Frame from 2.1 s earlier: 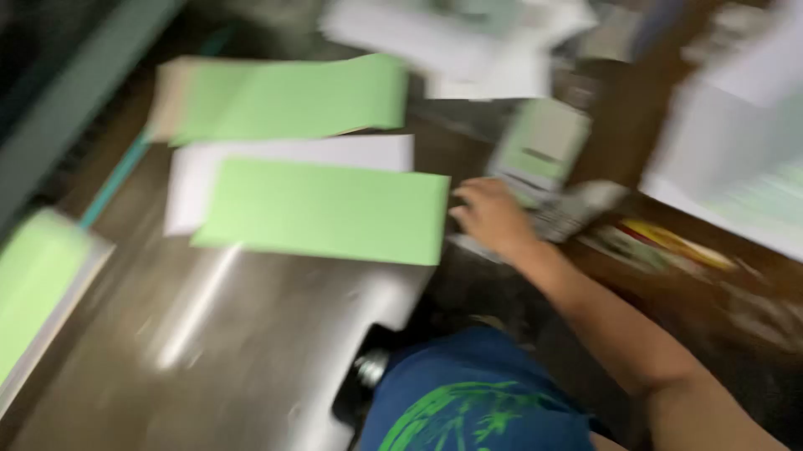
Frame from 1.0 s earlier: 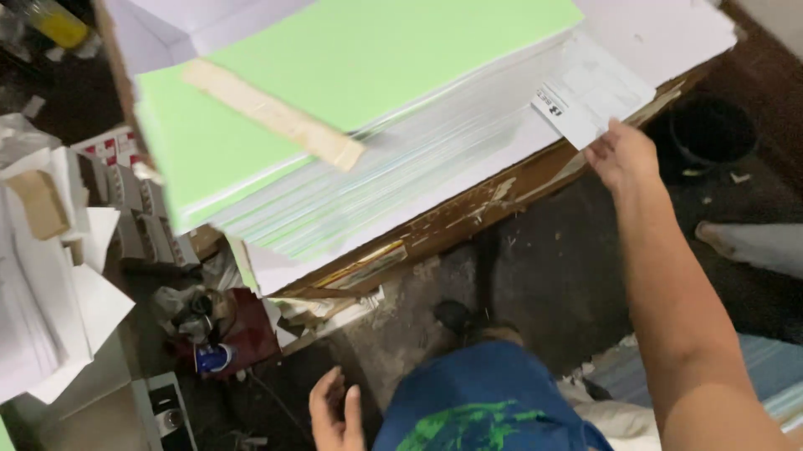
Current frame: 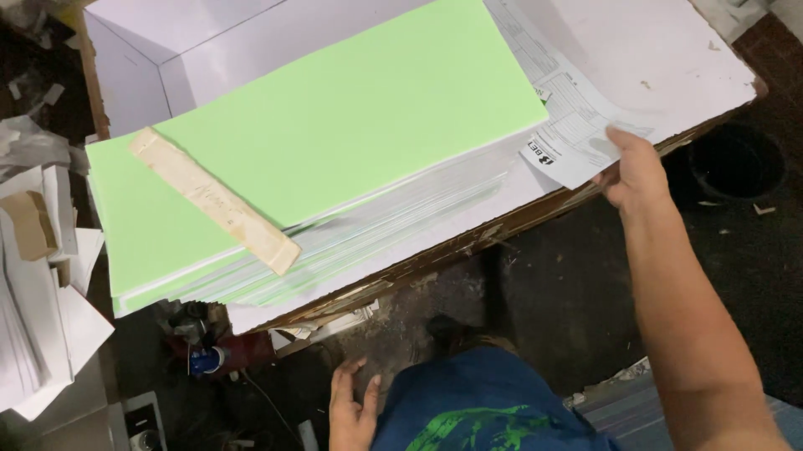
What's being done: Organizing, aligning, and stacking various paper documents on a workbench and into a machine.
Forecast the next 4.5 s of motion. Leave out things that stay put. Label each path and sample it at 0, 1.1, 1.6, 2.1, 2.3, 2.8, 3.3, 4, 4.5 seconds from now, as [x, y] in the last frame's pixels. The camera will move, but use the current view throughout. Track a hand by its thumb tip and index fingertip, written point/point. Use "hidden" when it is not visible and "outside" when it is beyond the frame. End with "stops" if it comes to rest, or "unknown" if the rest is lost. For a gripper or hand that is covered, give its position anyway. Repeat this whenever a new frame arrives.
stack of printed BETA forms: [558, 94] hidden hidden outside outside outside outside outside outside
left hand: [375, 378]/[361, 362] [425, 362]/[411, 325] [355, 381]/[372, 327] outside outside outside outside outside outside

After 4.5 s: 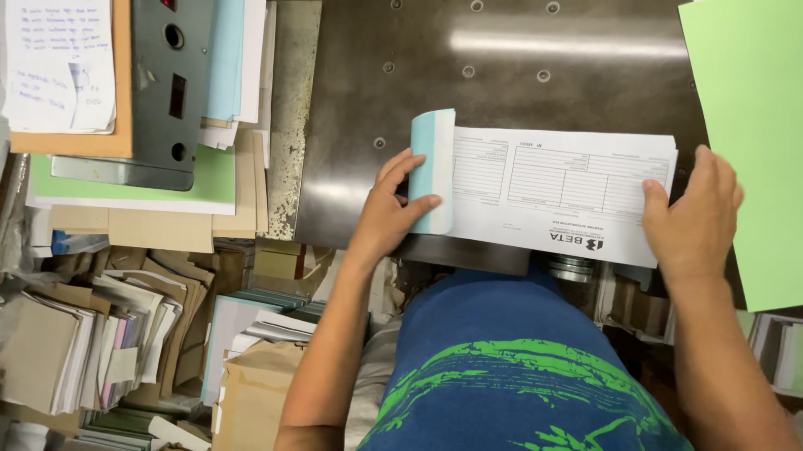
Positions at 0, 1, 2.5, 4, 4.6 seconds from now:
stack of printed BETA forms: [527, 188] [526, 186] [524, 184] [465, 177] [484, 172]
left hand: [436, 201]/[426, 160] [448, 204]/[418, 158] [377, 174]/[378, 156] [358, 173]/[349, 164] [371, 169]/[361, 160]
right hand: [635, 185]/[664, 160] [443, 177]/[438, 175] [455, 174]/[450, 173] [799, 169]/outside [795, 169]/outside

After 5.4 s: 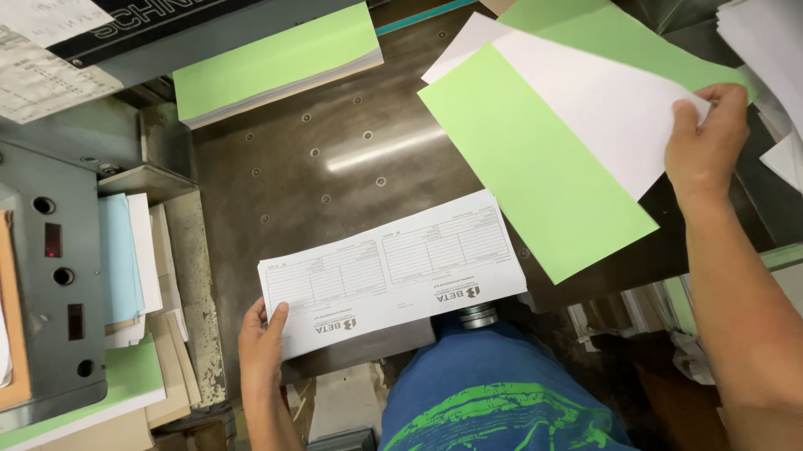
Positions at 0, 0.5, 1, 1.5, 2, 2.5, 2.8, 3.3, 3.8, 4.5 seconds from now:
stack of printed BETA forms: [389, 273] [386, 279] [384, 272] [376, 274] [375, 273] [376, 273] [382, 276] [381, 277] [329, 316] [370, 287]
blank white paper sheet: [602, 94] [591, 125] [581, 151] [573, 174] [562, 174] [551, 172] [560, 176] [584, 168] [532, 177] [554, 186]
left hand: [282, 305]/[273, 296] [280, 304]/[277, 299] [279, 297]/[275, 294] [274, 302]/[271, 299] [275, 299]/[270, 296] [275, 304]/[269, 300] [280, 306]/[273, 305] [274, 309]/[269, 300] [213, 374]/[209, 348] [270, 321]/[269, 311]

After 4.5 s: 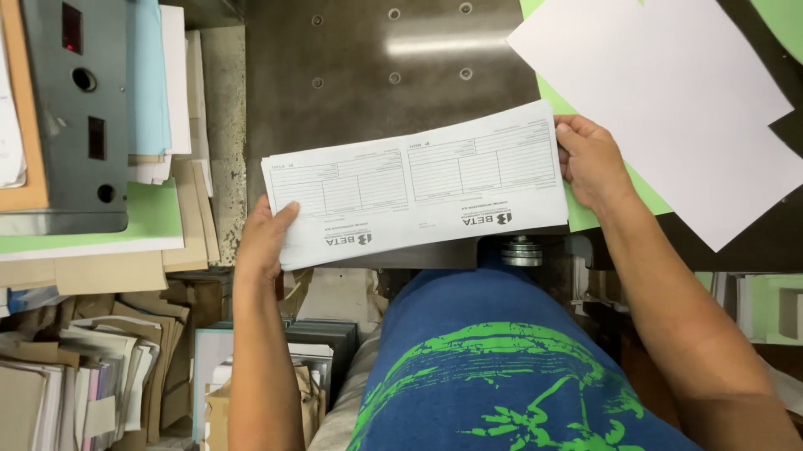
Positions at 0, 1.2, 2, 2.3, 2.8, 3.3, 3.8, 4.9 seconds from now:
green paper sheet: [621, 194] [650, 169] [654, 156] [649, 148] [640, 149] [631, 142] [634, 149] [592, 95]
blank white paper sheet: [659, 119] [659, 119] [659, 119] [659, 119] [659, 119] [659, 119] [659, 119] [717, 137]
left hand: [296, 201]/[296, 191] [473, 204]/[471, 183] [603, 185]/[599, 143] [601, 177]/[571, 131] [608, 188]/[575, 151] [605, 184]/[578, 147] [605, 184]/[578, 147] [505, 96]/[505, 112]
right hand: [559, 122]/[542, 124] [677, 195]/[683, 197] [629, 220]/[638, 186] [606, 228]/[638, 182] [612, 218]/[630, 193] [624, 203]/[612, 200] [632, 194]/[617, 196] [643, 192]/[661, 165]

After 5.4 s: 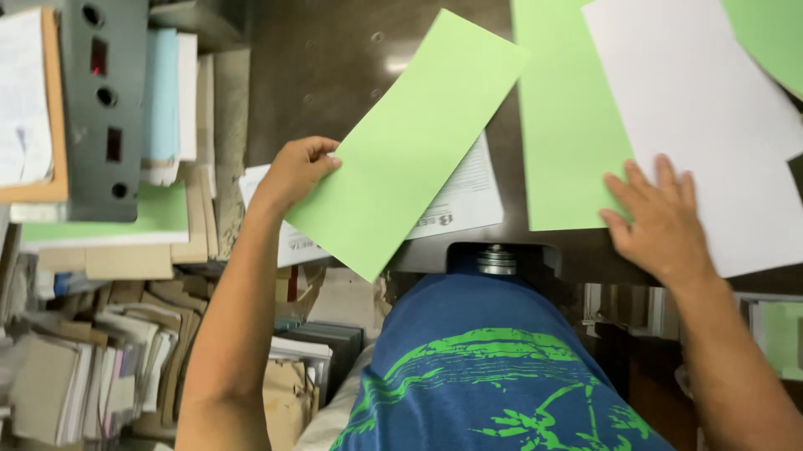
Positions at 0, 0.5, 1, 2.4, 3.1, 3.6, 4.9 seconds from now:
stack of printed BETA forms: [458, 194] [458, 194] [276, 219] [122, 280] [61, 269] [213, 223] [68, 110]
green paper sheet: [404, 144] [386, 171] [381, 179] [414, 217] [427, 212] [406, 215] [350, 208]
green paper sheet: [571, 113] [578, 134] stops
blank white paper sheet: [690, 132] [655, 173] stops
left hand: [339, 160]/[343, 151] [305, 155]/[317, 148] [259, 214]/[233, 210] [246, 250]/[217, 218] [236, 231]/[221, 220] [255, 222]/[254, 207] [347, 278]/[319, 251]
right hand: [602, 213]/[608, 178] [532, 182]/[559, 144] [490, 190]/[527, 154] [522, 202]/[544, 155] [518, 183]/[526, 152] [526, 203]/[530, 192] [360, 175]/[355, 148]

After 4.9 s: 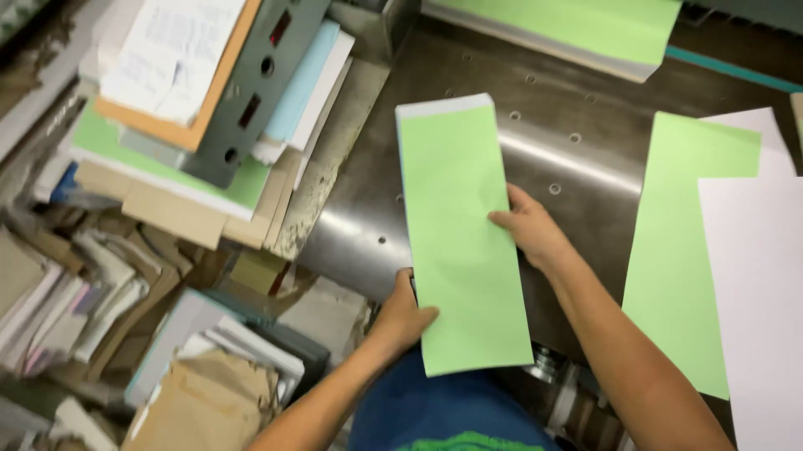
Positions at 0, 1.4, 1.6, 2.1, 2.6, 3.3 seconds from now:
stack of printed BETA forms: [445, 106] [460, 19] [459, 53] [437, 191] [523, 308] [515, 274]
green paper sheet: [462, 241] [447, 173] [451, 191] [469, 262] [492, 292] [490, 324]
left hand: [433, 301]/[411, 267] [394, 210]/[390, 173] [388, 227]/[387, 195] [453, 282]/[461, 278] [483, 330]/[481, 329] [384, 268]/[381, 257]
right hand: [490, 217]/[486, 192] [495, 193]/[492, 161] [488, 205]/[488, 178] [469, 233]/[469, 222] [600, 370]/[543, 375] [624, 367]/[633, 330]

